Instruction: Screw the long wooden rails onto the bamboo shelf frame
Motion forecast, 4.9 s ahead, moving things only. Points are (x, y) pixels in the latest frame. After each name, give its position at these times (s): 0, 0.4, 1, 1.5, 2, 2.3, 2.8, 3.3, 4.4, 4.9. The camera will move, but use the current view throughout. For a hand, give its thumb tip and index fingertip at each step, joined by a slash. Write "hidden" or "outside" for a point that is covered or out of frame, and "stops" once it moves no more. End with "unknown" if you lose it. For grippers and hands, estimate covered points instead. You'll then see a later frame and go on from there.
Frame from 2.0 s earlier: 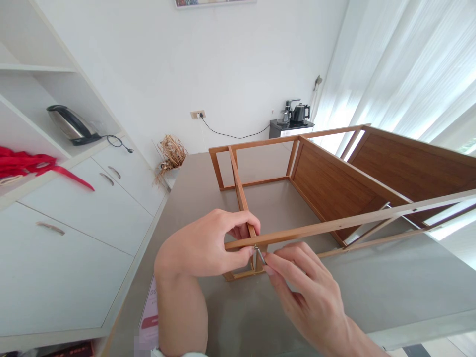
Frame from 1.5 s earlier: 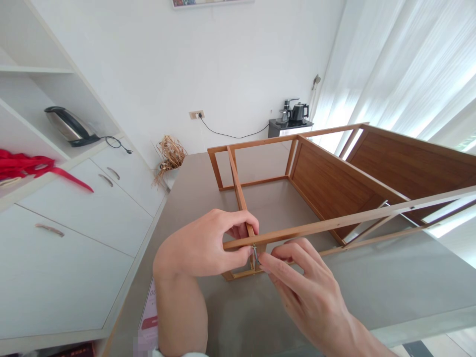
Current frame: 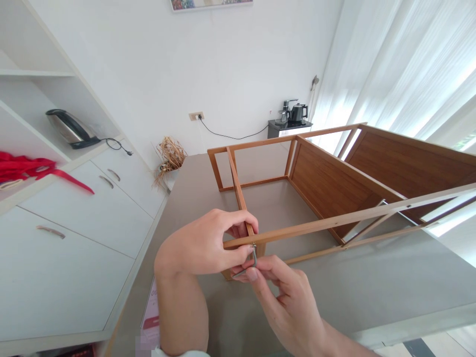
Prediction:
right hand: (251, 273)/(243, 276) (270, 269)/(258, 271) (272, 268)/(258, 267) (273, 269)/(257, 268) (279, 264)/(259, 263) (285, 264)/(261, 260) (255, 265)/(247, 271) (265, 271)/(253, 271) (286, 268)/(261, 265) (286, 265)/(263, 266)

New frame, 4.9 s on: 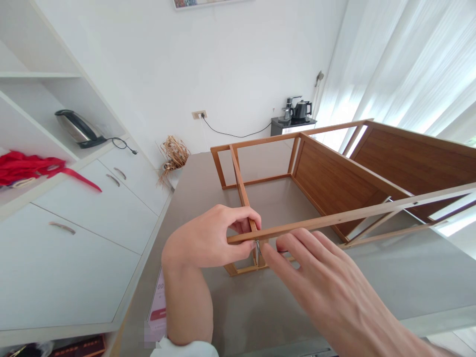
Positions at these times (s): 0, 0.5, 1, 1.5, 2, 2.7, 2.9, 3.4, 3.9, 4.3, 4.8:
right hand: (290, 259)/(267, 260) (270, 260)/(263, 270) (262, 262)/(254, 263) (260, 265)/(253, 264) (279, 258)/(265, 257) (292, 264)/(267, 258) (295, 262)/(268, 253) (293, 262)/(268, 255) (270, 258)/(258, 260) (281, 261)/(265, 261) (288, 262)/(267, 252)

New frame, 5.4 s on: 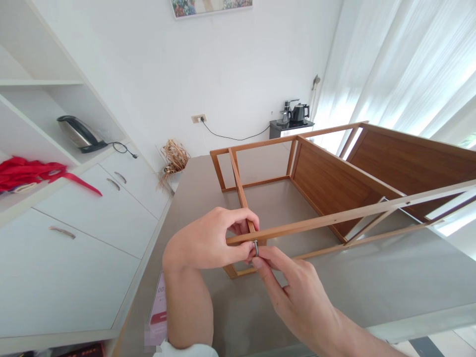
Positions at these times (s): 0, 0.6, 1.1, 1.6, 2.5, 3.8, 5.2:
right hand: (260, 261)/(251, 264) (273, 261)/(261, 258) (276, 263)/(263, 257) (280, 257)/(264, 263) (284, 257)/(270, 269) (261, 262)/(254, 266) (274, 260)/(260, 260)

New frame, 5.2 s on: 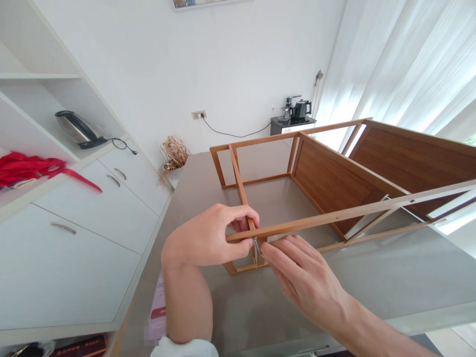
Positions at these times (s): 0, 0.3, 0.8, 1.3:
right hand: (274, 257)/(260, 257) (276, 260)/(262, 256) (258, 258)/(251, 262) (250, 259)/(241, 262)

